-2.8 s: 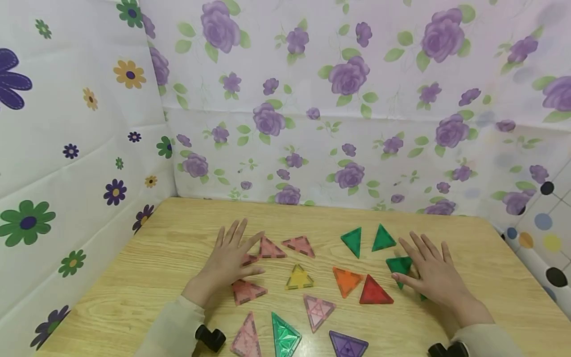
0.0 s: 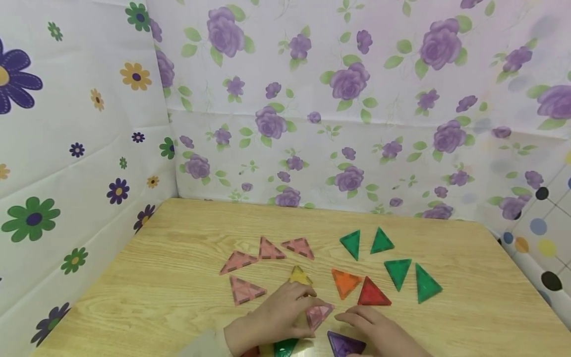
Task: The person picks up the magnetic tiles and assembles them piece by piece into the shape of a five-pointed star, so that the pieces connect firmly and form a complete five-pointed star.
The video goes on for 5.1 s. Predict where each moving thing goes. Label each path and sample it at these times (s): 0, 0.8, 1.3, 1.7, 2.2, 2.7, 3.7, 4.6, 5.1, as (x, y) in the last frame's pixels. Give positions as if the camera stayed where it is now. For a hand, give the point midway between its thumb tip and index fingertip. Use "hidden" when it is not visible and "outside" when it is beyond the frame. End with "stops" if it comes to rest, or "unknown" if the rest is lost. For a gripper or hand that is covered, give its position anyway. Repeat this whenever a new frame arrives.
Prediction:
light pink equilateral triangle tile: (318, 313) (316, 317) (317, 321) (317, 326) (317, 327) (319, 328) (321, 332) (321, 327) (322, 326)
purple triangle tile: (344, 346) (344, 349) (344, 339) (344, 332) (342, 331) (338, 331) stops
red triangle tile: (372, 295) (372, 295) (372, 295) (372, 295) (372, 295) (372, 295) (370, 292) (371, 298) (370, 310)
left hand: (316, 316) (317, 320) (316, 324) (318, 329) (319, 332) (320, 331) (327, 330) stops
right hand: (334, 333) (329, 343) (329, 333) (328, 327) (326, 326) (323, 326) (357, 286) (358, 296) (356, 308)

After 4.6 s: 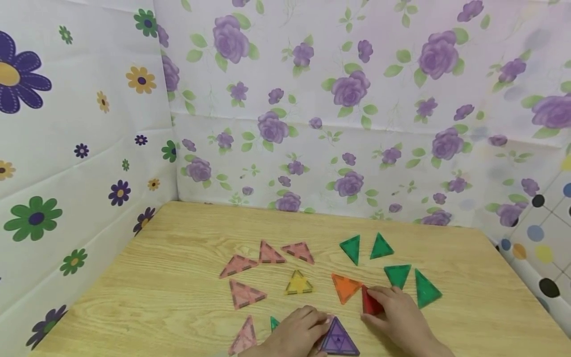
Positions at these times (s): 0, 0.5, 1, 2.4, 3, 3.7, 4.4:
red triangle tile: (371, 303) (370, 316) (365, 322) (358, 331) stops
right hand: (358, 301) (356, 314) (351, 319) (344, 325) (345, 306) (340, 283) (330, 283)

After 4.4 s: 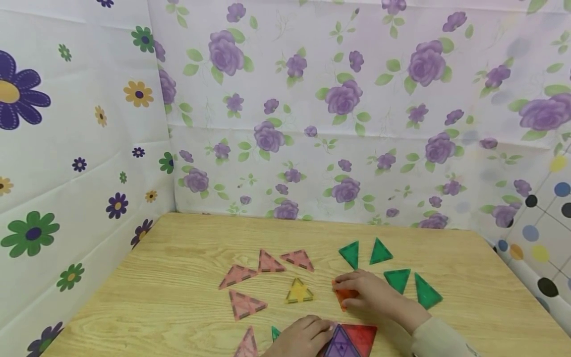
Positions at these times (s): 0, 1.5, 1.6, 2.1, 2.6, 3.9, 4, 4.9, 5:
orange triangle tile: (344, 295) (353, 306) (353, 307) (353, 313) stops
left hand: (330, 340) (330, 341) (330, 341) (330, 340) (330, 341) (322, 319) (319, 315) (299, 298) (299, 300)
right hand: (331, 291) (343, 299) (342, 300) (341, 307) (343, 309) (347, 319) stops

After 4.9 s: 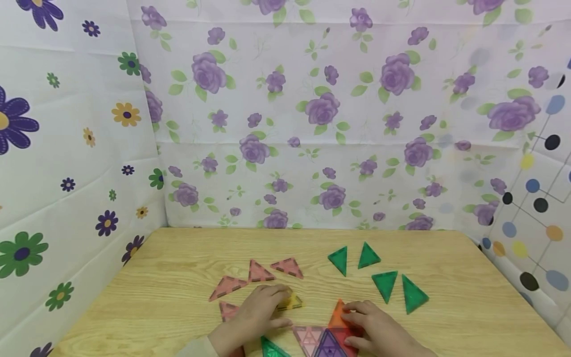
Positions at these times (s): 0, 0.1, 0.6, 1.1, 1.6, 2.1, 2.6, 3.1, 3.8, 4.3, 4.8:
yellow triangle tile: (291, 300) (292, 301) (294, 303) (298, 305) (305, 311) (310, 316) stops
left hand: (288, 306) (288, 307) (291, 311) (295, 314) (300, 320) (305, 327) (307, 326) (308, 326) (295, 303) (299, 279) (316, 262)
right hand: (335, 324) (335, 324) (335, 324) (335, 323) (335, 324) (335, 324) (335, 324) (334, 323) (335, 314) (341, 284) (350, 260)

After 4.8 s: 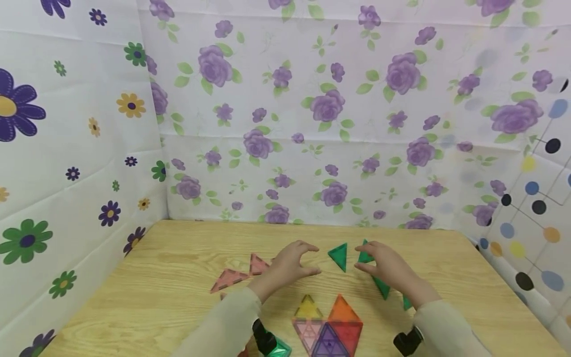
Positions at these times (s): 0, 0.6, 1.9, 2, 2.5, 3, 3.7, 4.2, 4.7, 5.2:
green triangle tile: (366, 254) (367, 253) (365, 254) (363, 253) (360, 255) (355, 257) stops
left hand: (317, 257) (327, 252) (339, 258) (339, 258) (339, 258) (340, 259) (340, 256) (349, 253) (365, 257) (377, 269)
right hand: (351, 256) (358, 247) (356, 254) (355, 255) (352, 258) (347, 260) (348, 258) (353, 254) (365, 256) (382, 265)

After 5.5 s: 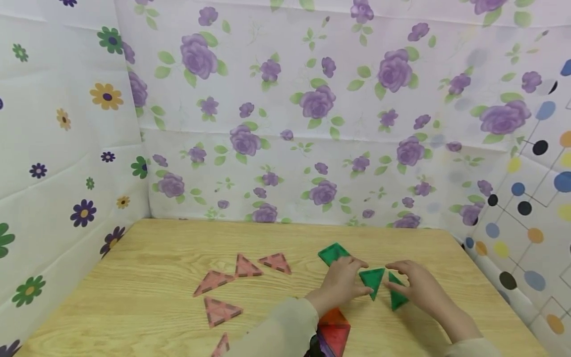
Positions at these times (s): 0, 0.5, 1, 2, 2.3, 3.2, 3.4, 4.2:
green triangle tile: (372, 280) (373, 281) (373, 281) (365, 286) (360, 289) (352, 294) stops
green triangle tile: (397, 296) (398, 291) (398, 292) (393, 292) (389, 294) (374, 297) (371, 298) (368, 298)
left hand: (365, 276) (367, 281) (368, 286) (361, 293) (355, 296) (349, 302) stops
right hand: (379, 274) (385, 288) (383, 292) (379, 294) (375, 295) (359, 298) stops

